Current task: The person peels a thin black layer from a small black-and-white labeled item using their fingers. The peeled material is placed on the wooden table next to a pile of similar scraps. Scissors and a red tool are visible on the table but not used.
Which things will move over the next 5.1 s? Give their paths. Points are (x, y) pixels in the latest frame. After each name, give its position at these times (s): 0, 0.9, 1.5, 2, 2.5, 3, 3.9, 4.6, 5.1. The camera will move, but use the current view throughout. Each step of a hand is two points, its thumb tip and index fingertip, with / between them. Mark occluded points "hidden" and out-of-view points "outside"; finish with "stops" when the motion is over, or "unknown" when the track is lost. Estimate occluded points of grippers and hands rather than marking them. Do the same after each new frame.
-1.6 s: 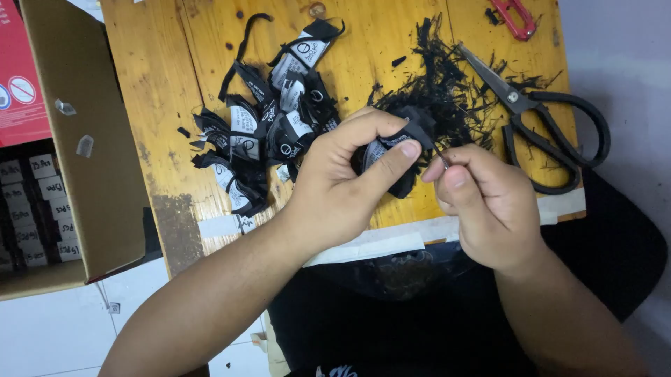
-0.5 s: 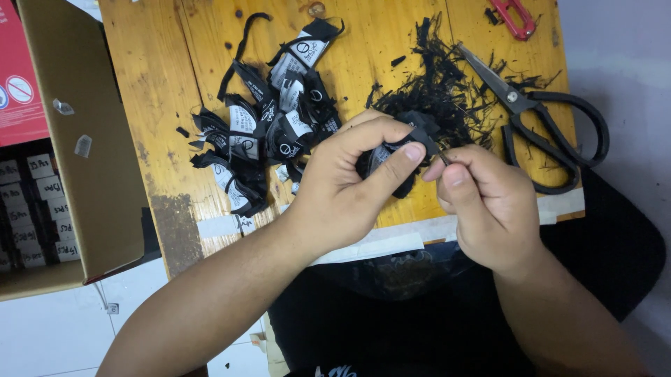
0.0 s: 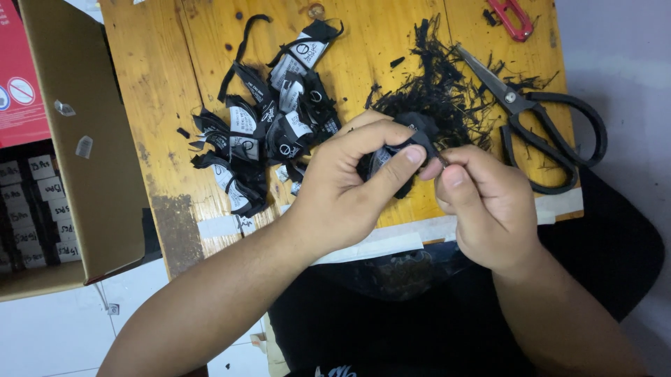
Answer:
bundle of black-and-white fabric labels: (396, 150) (399, 150) (401, 152) (403, 154) (403, 148) (416, 147) (418, 155) (405, 158) (385, 143)
small black thread snips: (443, 160) (443, 160) (444, 160) (445, 160) (477, 149) (496, 157) (492, 155) (486, 163) (445, 155)
left hand: (417, 152)/(426, 147) (417, 154)/(429, 147) (421, 156)/(433, 156) (421, 160)/(436, 158) (408, 159)/(430, 168) (422, 175)/(426, 185) (405, 177)/(424, 131) (426, 163)/(428, 172) (400, 138)/(397, 146)
right hand: (450, 174)/(424, 176) (448, 173)/(427, 181) (451, 175)/(426, 179) (451, 174)/(429, 179) (492, 150)/(451, 160) (447, 156)/(455, 159) (444, 154)/(456, 158) (448, 162)/(443, 161) (456, 169)/(424, 168)

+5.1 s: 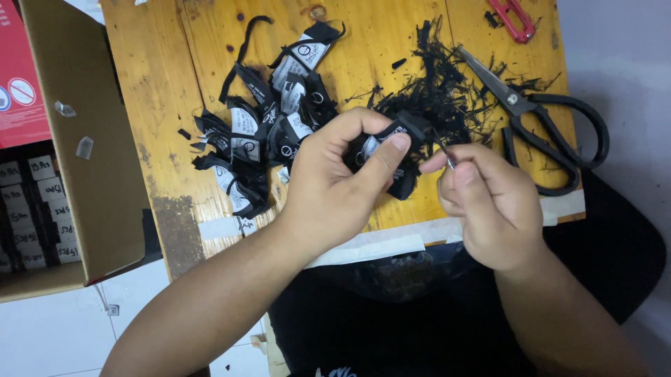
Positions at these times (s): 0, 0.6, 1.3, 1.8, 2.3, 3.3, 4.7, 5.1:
bundle of black-and-white fabric labels: (388, 145) (391, 148) (393, 149) (394, 150) (395, 149) (414, 156) (384, 150) (389, 153)
small black thread snips: (448, 156) (443, 159) (443, 159) (440, 159) (457, 153) (498, 160) (441, 155) (438, 158)
left hand: (403, 139)/(400, 147) (409, 144)/(411, 144) (403, 139)/(409, 151) (408, 144)/(413, 150) (405, 147)/(411, 139) (410, 177)/(417, 140) (401, 137)/(400, 148) (412, 147)/(410, 151)
right hand: (459, 171)/(426, 169) (450, 175)/(424, 174) (451, 171)/(424, 176) (448, 174)/(422, 173) (466, 163)/(433, 164) (445, 157)/(457, 154) (449, 171)/(427, 172) (442, 172)/(424, 172)

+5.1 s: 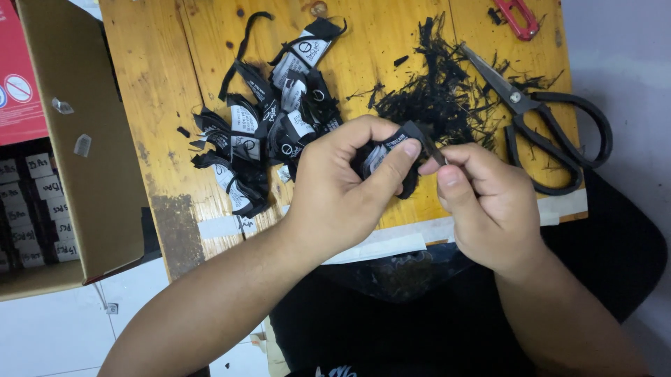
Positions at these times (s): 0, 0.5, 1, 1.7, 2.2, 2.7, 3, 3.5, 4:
left hand: (413, 146)/(412, 150) (417, 151)/(415, 152) (415, 147)/(414, 154) (416, 150)/(416, 150) (413, 148)/(417, 150) (420, 151)/(420, 151) (414, 149)/(418, 151) (423, 157)/(426, 155) (418, 153)/(421, 152)
right hand: (443, 171)/(425, 171) (445, 173)/(423, 174) (444, 175)/(424, 175) (449, 172)/(424, 173) (452, 171)/(425, 176) (447, 172)/(425, 175) (452, 171)/(425, 176) (450, 171)/(427, 175) (461, 164)/(431, 173)

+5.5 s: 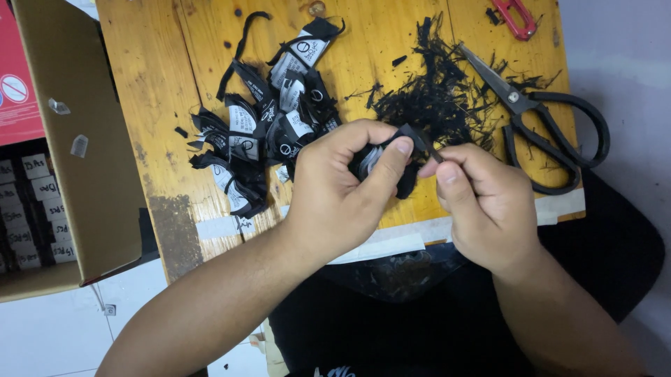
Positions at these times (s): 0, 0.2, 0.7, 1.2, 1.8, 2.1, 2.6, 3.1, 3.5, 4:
bundle of black-and-white fabric labels: (387, 154) (387, 154) (388, 155) (389, 155) (392, 159) (394, 159) (401, 155) (432, 162) (419, 165) (416, 170)
small black thread snips: (436, 156) (435, 156) (436, 157) (439, 154) (436, 159) (438, 158) (471, 149) (492, 153) (507, 145) (487, 168)
left hand: (406, 142)/(414, 147) (407, 144)/(412, 149) (406, 144)/(414, 149) (410, 146)/(417, 148) (413, 152)/(416, 158) (415, 153)/(417, 156) (384, 166)/(409, 162) (421, 186)/(420, 193) (403, 185)/(414, 155) (415, 177)/(422, 159)
right hand: (445, 171)/(424, 177) (444, 170)/(422, 176) (445, 171)/(424, 177) (447, 167)/(425, 174) (442, 168)/(425, 170) (443, 168)/(422, 172) (483, 149)/(448, 160) (434, 174)/(459, 157) (476, 162)/(467, 143) (444, 168)/(449, 169)

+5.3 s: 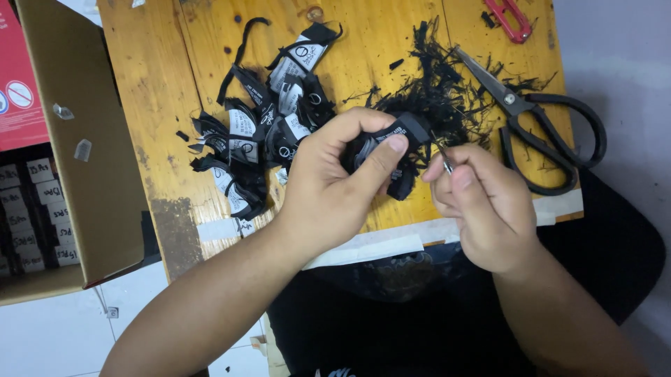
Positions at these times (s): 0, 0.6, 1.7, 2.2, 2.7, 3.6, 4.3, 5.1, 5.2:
bundle of black-and-white fabric labels: (386, 146) (386, 149) (388, 152) (391, 154) (393, 155) (395, 157) (414, 165) (411, 163) (407, 164)
small black thread snips: (445, 159) (443, 159) (439, 158) (440, 159) (441, 157) (445, 151) (495, 159) (498, 171) (494, 177)
left hand: (400, 142)/(400, 140) (403, 146)/(403, 144) (405, 149)/(405, 143) (407, 152)/(411, 148) (410, 153)/(414, 148) (415, 154)/(418, 150) (428, 183)/(411, 202) (410, 175)/(418, 157) (415, 171)/(416, 147)
right hand: (456, 174)/(427, 182) (454, 170)/(429, 185) (446, 171)/(428, 187) (449, 171)/(429, 185) (449, 169)/(429, 186) (456, 167)/(433, 185) (453, 166)/(452, 164) (444, 168)/(458, 173) (442, 174)/(451, 177)

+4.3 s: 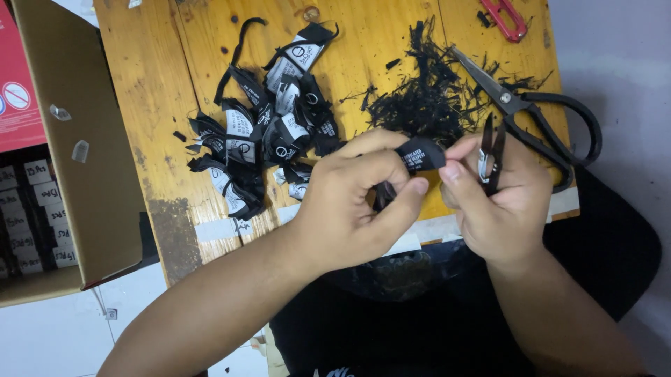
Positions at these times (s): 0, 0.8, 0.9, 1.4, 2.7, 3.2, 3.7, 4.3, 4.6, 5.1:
bundle of black-and-white fabric labels: (409, 163) (406, 162) (403, 163) (399, 161) (384, 160) (384, 160) (385, 159) stops
small black thread snips: (490, 157) (493, 169) (489, 175) (490, 161) (434, 164) stops
left hand: (422, 181)/(406, 200) (405, 173)/(413, 155) (410, 169)/(410, 145) (418, 163)/(420, 156) (406, 152)/(421, 168) (407, 153)/(422, 169) (403, 151)/(418, 163) (401, 150)/(415, 149) (402, 148)/(413, 158) (403, 148)/(410, 159)
right hand: (448, 164)/(447, 162) (439, 167)/(453, 171) (437, 172)/(446, 175) (441, 165)/(452, 165) (442, 176)/(412, 172) (443, 174)/(412, 176) (442, 175)/(414, 175) (447, 175)/(415, 179) stops

